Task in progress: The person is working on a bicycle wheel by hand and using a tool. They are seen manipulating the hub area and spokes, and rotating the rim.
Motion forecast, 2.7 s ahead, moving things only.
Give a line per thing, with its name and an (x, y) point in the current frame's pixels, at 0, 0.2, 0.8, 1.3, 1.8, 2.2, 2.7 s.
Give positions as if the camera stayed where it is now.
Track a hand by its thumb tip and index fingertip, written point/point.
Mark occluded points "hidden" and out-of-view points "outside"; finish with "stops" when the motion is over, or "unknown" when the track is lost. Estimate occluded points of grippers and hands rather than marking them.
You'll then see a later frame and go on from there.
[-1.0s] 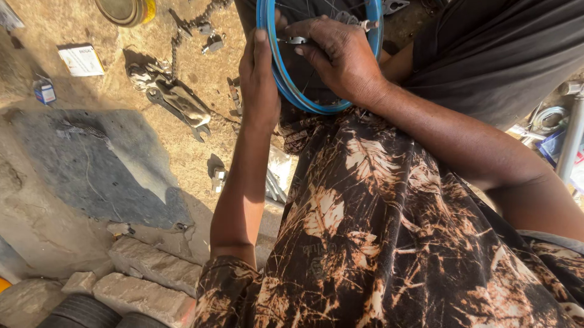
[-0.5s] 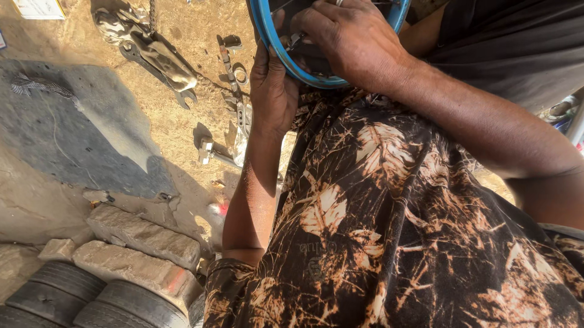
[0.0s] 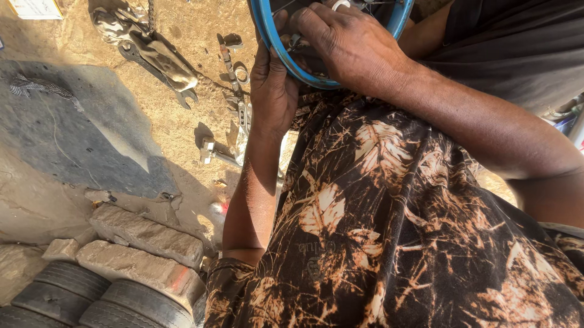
right hand: (301, 46)/(297, 24) (300, 45)/(294, 17) (300, 49)/(302, 20) (307, 41)/(307, 20) (308, 50)/(307, 26) (314, 51)/(309, 30) (304, 37)/(302, 14)

